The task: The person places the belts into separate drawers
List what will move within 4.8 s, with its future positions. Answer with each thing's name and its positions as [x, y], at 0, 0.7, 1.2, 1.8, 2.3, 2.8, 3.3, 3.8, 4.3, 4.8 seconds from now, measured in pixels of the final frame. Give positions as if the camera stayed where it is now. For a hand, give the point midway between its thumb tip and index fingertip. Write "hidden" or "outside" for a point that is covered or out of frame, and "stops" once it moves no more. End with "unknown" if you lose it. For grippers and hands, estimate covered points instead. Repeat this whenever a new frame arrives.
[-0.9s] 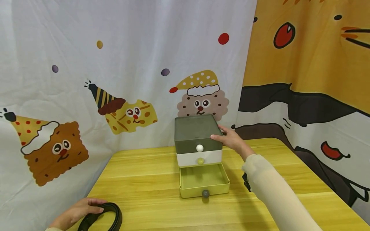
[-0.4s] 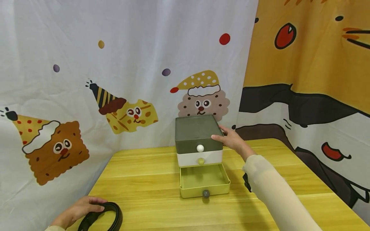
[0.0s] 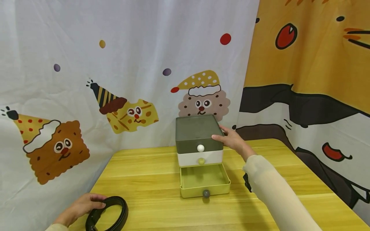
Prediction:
coiled black belt: [108, 215] [128, 201] [139, 191] [140, 187] [143, 189] [149, 182] [157, 178] [164, 176] [175, 176] [185, 180]
left hand: [107, 203] [122, 191] [129, 184] [129, 183] [133, 181] [140, 176] [146, 171] [154, 169] [165, 170] [174, 174]

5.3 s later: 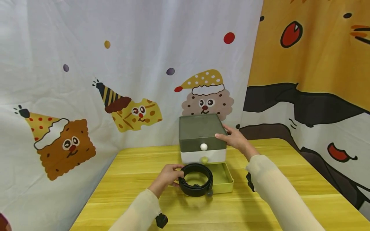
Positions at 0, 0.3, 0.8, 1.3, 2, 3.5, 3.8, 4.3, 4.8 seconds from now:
coiled black belt: [195, 180] [199, 179] [202, 178] [203, 178] [205, 176] [207, 175] stops
left hand: [185, 173] [188, 173] [191, 173] [191, 173] [191, 169] [199, 173] stops

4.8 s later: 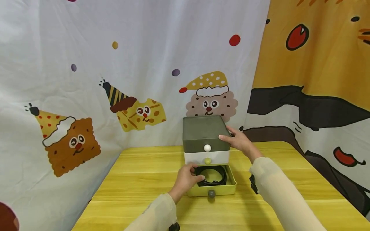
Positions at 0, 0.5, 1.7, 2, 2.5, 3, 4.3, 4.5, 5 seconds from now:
yellow-green drawer with gray knob: [211, 182] [211, 182] [211, 182] [211, 182] [211, 182] [210, 181] [209, 177] [209, 176] [208, 174]
left hand: [202, 174] [204, 176] [211, 194] [212, 198] [212, 198] [214, 197] [211, 187] [211, 185] [211, 182]

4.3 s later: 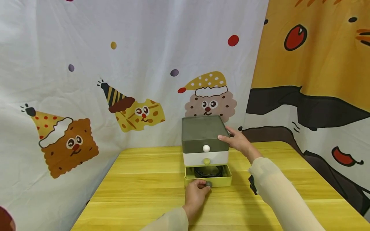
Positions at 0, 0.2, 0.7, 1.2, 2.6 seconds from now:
yellow-green drawer with gray knob: [208, 178] [208, 176] [207, 175] [206, 173] [206, 169]
left hand: [210, 188] [210, 186] [210, 182] [209, 179] [207, 174]

